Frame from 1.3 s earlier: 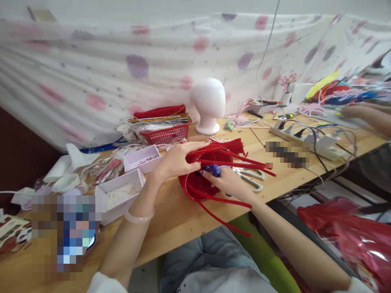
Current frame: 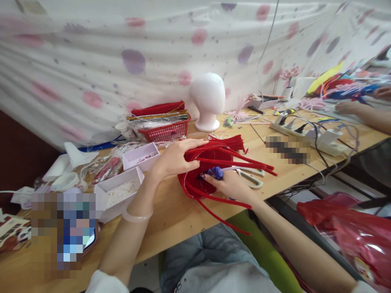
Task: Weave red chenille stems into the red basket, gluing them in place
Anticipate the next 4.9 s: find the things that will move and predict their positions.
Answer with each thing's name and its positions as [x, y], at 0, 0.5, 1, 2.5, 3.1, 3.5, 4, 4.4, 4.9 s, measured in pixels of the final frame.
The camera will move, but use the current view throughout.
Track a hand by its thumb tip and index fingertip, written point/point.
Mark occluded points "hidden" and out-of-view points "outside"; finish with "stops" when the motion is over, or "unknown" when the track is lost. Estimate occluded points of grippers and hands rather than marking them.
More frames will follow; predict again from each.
blue hot glue gun: [216, 173] [222, 178] [222, 179] [233, 190] [236, 192] [237, 193] [286, 163] [273, 161] [269, 161]
left hand: [197, 161]/[211, 143] [196, 161]/[210, 144] [198, 163]/[211, 144] [198, 164]/[210, 144] [197, 165]/[211, 144] [197, 165]/[211, 145] [198, 163]/[208, 144] [190, 157]/[200, 140] [167, 149]/[172, 133]
right hand: [204, 174]/[204, 173] [210, 179]/[213, 183] [210, 178]/[211, 178] [221, 192]/[222, 196] [223, 193]/[226, 200] [223, 196]/[225, 202] [270, 155]/[271, 170] [266, 162]/[265, 166] [291, 175]/[279, 171]

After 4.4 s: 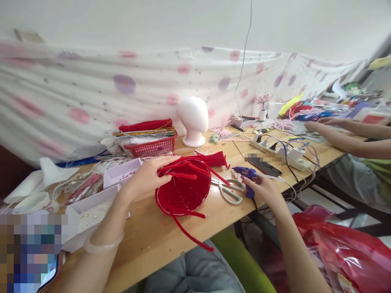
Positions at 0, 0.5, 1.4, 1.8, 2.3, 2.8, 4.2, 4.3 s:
red chenille basket: [183, 186] [179, 182] [177, 190] [180, 182] [177, 181] [173, 182] stops
long red chenille stem: hidden hidden [261, 238] [244, 217] [241, 212] [205, 219] [197, 221] [197, 221]
left hand: [170, 174]/[181, 157] [148, 167]/[154, 151] outside/[194, 251] [159, 167]/[160, 148] [158, 168]/[176, 151] [156, 171]/[175, 155] [160, 169]/[176, 157] [161, 169]/[176, 157]
right hand: [243, 177]/[243, 182] [255, 191]/[247, 187] [215, 195]/[203, 187] [202, 186]/[191, 183] [196, 185]/[189, 183] [181, 187]/[171, 184] [178, 187]/[168, 183] [179, 188]/[168, 185]

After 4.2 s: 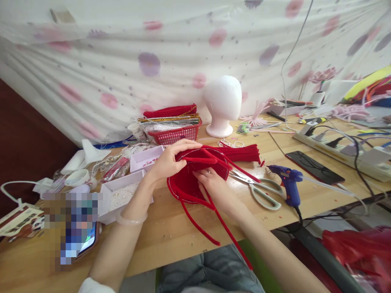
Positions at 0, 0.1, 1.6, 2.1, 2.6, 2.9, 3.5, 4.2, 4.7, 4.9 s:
long red chenille stem: [222, 221] [222, 221] [216, 220] [212, 214] [212, 214] [205, 219] [206, 223] [202, 222] stops
right hand: [202, 181]/[191, 175] [203, 183]/[191, 177] [192, 174]/[180, 170] [194, 177]/[181, 173] [193, 177]/[179, 174] [201, 178]/[186, 173] [191, 169]/[188, 165] [192, 169]/[188, 168] stops

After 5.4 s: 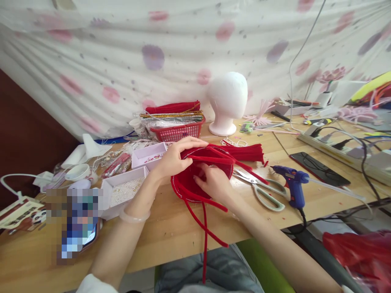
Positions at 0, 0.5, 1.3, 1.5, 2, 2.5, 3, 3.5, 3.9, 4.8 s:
long red chenille stem: [205, 221] [205, 220] [207, 220] [208, 220] [210, 219] [217, 214] [217, 218] [208, 220] [208, 222] [210, 224]
right hand: [197, 177]/[196, 169] [197, 177]/[194, 175] [197, 177]/[193, 177] [196, 177]/[191, 176] [217, 191]/[201, 182] [211, 208]/[201, 200] [212, 210]/[200, 200] [203, 179]/[196, 181] [201, 178]/[192, 177] [200, 177]/[193, 176]

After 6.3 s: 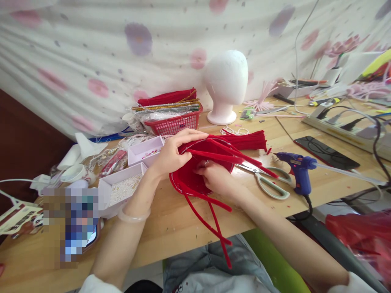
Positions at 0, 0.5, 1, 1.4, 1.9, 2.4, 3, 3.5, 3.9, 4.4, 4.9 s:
long red chenille stem: [214, 215] [215, 216] [215, 215] [214, 214] [214, 211] [214, 209] [214, 209] [211, 206] stops
right hand: [206, 177]/[192, 175] [207, 179]/[194, 179] [208, 181]/[196, 182] [207, 180]/[197, 183] [207, 179]/[196, 182] [207, 179]/[196, 182] [218, 189]/[202, 184] [214, 201]/[204, 193] [213, 202]/[201, 196] [217, 200]/[201, 188] [202, 164]/[193, 162]

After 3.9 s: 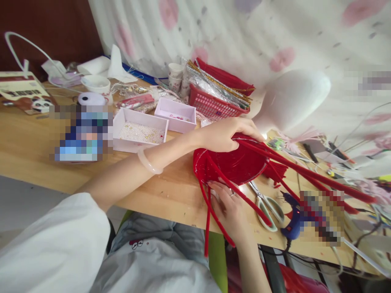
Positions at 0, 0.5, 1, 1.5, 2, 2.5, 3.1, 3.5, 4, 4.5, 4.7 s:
red chenille basket: [228, 161] [228, 162] [231, 162] [233, 162] [233, 162] stops
long red chenille stem: [210, 201] [208, 201] [204, 198] [201, 197] [200, 199] [200, 200] [199, 199] [200, 198] [201, 200] stops
left hand: [230, 141]/[266, 147] [230, 141]/[266, 147] [228, 138]/[264, 139] [226, 139]/[260, 138] [226, 139]/[263, 139] [228, 140]/[263, 140] [230, 140]/[263, 141] [231, 140]/[264, 141] [231, 141]/[265, 141] stops
right hand: [214, 196]/[206, 185] [219, 197]/[212, 178] [221, 159]/[212, 151] [216, 160]/[208, 147] [216, 161]/[207, 151] [217, 161]/[207, 149] [217, 162]/[208, 148] [217, 164]/[208, 152] [218, 168]/[205, 160] stops

